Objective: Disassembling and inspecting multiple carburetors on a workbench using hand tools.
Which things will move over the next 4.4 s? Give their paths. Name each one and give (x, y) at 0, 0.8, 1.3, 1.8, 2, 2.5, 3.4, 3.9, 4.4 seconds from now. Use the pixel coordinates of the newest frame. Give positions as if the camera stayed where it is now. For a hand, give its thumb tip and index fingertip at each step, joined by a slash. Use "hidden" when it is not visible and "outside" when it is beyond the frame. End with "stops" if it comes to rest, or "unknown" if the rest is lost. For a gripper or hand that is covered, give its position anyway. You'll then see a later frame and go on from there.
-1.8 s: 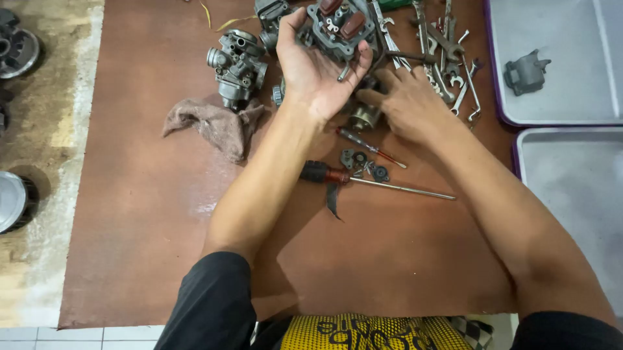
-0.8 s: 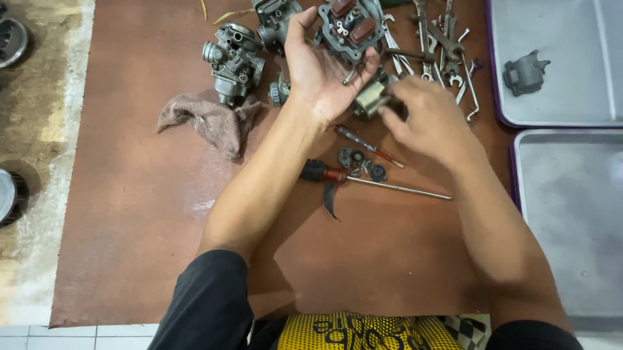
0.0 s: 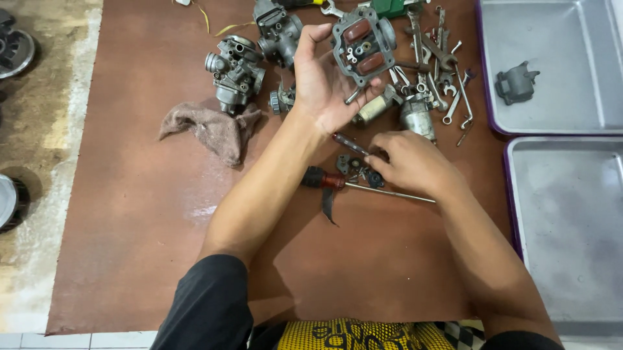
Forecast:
open carburetor body with red-brown floats: (362, 47) (374, 56) (375, 55) (376, 60) (383, 66) (386, 72) (382, 66) stops
clear-handled screwdriver with red shaft: (360, 150) (361, 145) (400, 127) (528, 52) (517, 64) (509, 98) (480, 99) stops
left hand: (324, 26)/(368, 28) (339, 33)/(380, 37) (338, 31)/(379, 38) (342, 36)/(383, 41) (351, 43)/(385, 48) (352, 48)/(390, 52) (354, 45)/(382, 44) stops
right hand: (374, 160)/(380, 156) (370, 155)/(379, 151) (405, 147)/(402, 136) (503, 73)/(599, 12) (500, 68)/(583, 28) (499, 92)/(561, 84) (466, 92)/(523, 88) (470, 92)/(530, 86) (462, 92)/(522, 87)

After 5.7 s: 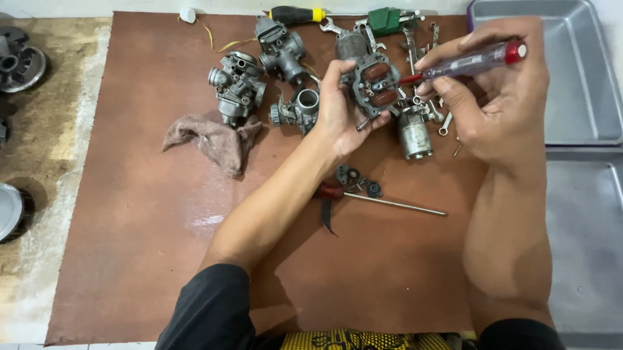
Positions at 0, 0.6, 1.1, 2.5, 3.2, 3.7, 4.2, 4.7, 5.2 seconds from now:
open carburetor body with red-brown floats: (376, 85) (379, 87) (378, 87) (404, 126) (397, 118) (396, 120) (397, 121) (397, 121) (401, 114)
clear-handled screwdriver with red shaft: (456, 66) (452, 56) (450, 57) (488, 96) (481, 92) (485, 93) (484, 86) (481, 96) (478, 82)
left hand: (349, 61)/(379, 68) (353, 64)/(382, 70) (353, 63)/(383, 71) (384, 100)/(409, 111) (374, 97)/(402, 102) (374, 99)/(401, 104) (374, 99)/(401, 106) (373, 96)/(399, 106) (375, 89)/(406, 97)
right hand: (438, 81)/(478, 44) (418, 65)/(473, 34) (419, 73)/(463, 38) (569, 73)/(517, 73) (570, 55)/(504, 82) (553, 55)/(495, 88) (511, 50)/(482, 92) (502, 66)/(476, 113) (516, 71)/(516, 39)

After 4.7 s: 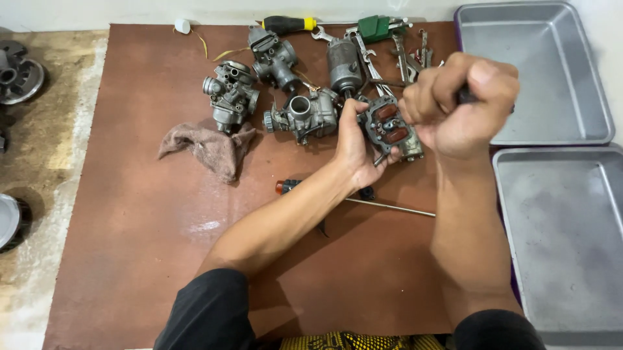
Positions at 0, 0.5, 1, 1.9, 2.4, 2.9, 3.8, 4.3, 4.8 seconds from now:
open carburetor body with red-brown floats: (388, 124) (391, 117) (389, 118) (384, 121) (375, 107) (378, 105) (367, 106) (357, 81) (345, 60)
clear-handled screwdriver with red shaft: (461, 96) (455, 83) (434, 77) (457, 93) (468, 103) (471, 109) (454, 116) (462, 121) (430, 136)
left hand: (364, 101)/(389, 110) (365, 94)/(395, 101) (366, 96)/(392, 102) (359, 99)/(376, 110) (350, 91)/(377, 89) (353, 92)/(377, 88) (344, 92)/(358, 88) (352, 66)/(345, 55) (361, 75)/(339, 36)
right hand: (479, 67)/(458, 112) (487, 71)/(489, 42) (452, 64)/(505, 8) (507, 44)/(480, 92) (561, 73)/(507, 90) (573, 85)/(517, 100) (536, 98)/(489, 118) (544, 122)/(497, 116) (457, 145)/(434, 131)

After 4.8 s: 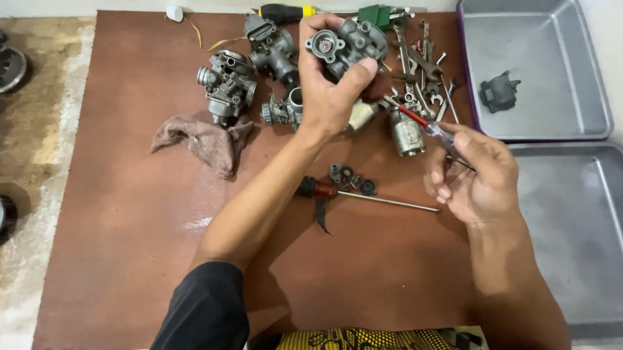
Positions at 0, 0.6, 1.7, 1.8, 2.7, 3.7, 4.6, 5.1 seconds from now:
open carburetor body with red-brown floats: (349, 51) (375, 89) (382, 102) (380, 100) (376, 102) (338, 73) (335, 76) (348, 85)
clear-handled screwdriver with red shaft: (434, 130) (410, 183) (397, 199) (397, 191) (393, 159) (388, 168) stops
left hand: (365, 66)/(342, 24) (377, 88)/(376, 66) (390, 105)/(389, 83) (387, 104)/(386, 80) (383, 105)/(379, 80) (315, 50)/(344, 50) (306, 48)/(356, 55) (317, 50)/(359, 64)
right hand: (462, 139)/(438, 125) (414, 177)/(392, 163) (399, 178)/(387, 183) (399, 173)/(384, 182) (394, 163)/(391, 177) (389, 177)/(398, 174) (388, 178)/(399, 169) (386, 176)/(400, 168)

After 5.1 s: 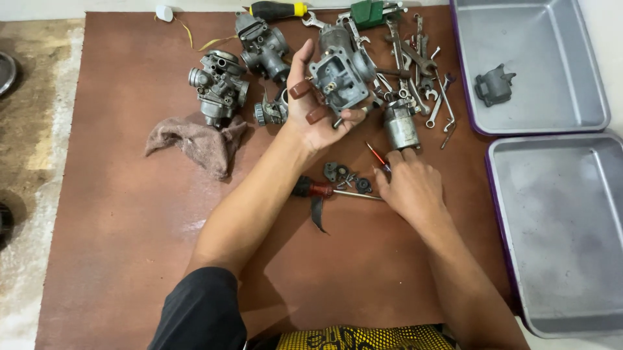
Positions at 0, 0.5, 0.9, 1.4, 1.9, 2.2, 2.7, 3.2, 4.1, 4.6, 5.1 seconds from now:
open carburetor body with red-brown floats: (341, 79) (361, 91) (377, 97) (377, 100) (376, 101) (378, 104) (385, 111) (387, 113) (390, 118) (384, 118) (373, 109)
clear-handled screwdriver with red shaft: (383, 161) (390, 168) (392, 170) (394, 173) stops
left hand: (308, 43)/(352, 56) (324, 46)/(361, 70) (331, 57)/(371, 83) (339, 64)/(382, 86) (342, 66)/(380, 93) (349, 63)/(374, 93) (357, 69)/(373, 109) (362, 73)/(368, 113) (367, 79)/(364, 123) (357, 73)/(368, 111) (340, 68)/(342, 110)
right hand: (382, 170)/(396, 162) (374, 152)/(381, 144) (380, 140)/(392, 124) (378, 124)/(377, 112) (378, 126)/(377, 118) (375, 120)/(382, 125) (380, 126)/(384, 127) (378, 130)/(386, 129) (378, 135)/(386, 135) (401, 113)/(406, 118) (484, 90)/(491, 87)

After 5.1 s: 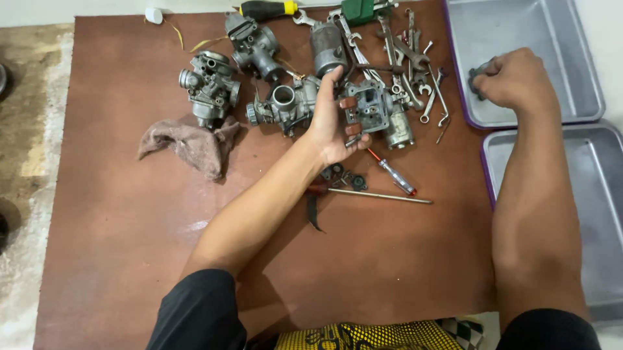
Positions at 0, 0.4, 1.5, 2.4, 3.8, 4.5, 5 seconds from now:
open carburetor body with red-brown floats: (369, 106) (368, 107) (371, 92) (372, 83) (414, 59) (424, 45) (413, 50)
left hand: (335, 66)/(337, 108) (334, 68)/(337, 109) (325, 48)/(344, 90) (312, 46)/(377, 58) (310, 51)/(378, 18) (349, 74)/(382, 26) (383, 104)/(380, 31)
right hand: (483, 85)/(489, 82) (489, 96)/(494, 98) (387, 128)/(377, 57) (402, 115)/(384, 47) (414, 118)/(445, 21) (417, 104)/(465, 7) (387, 101)/(441, 14)

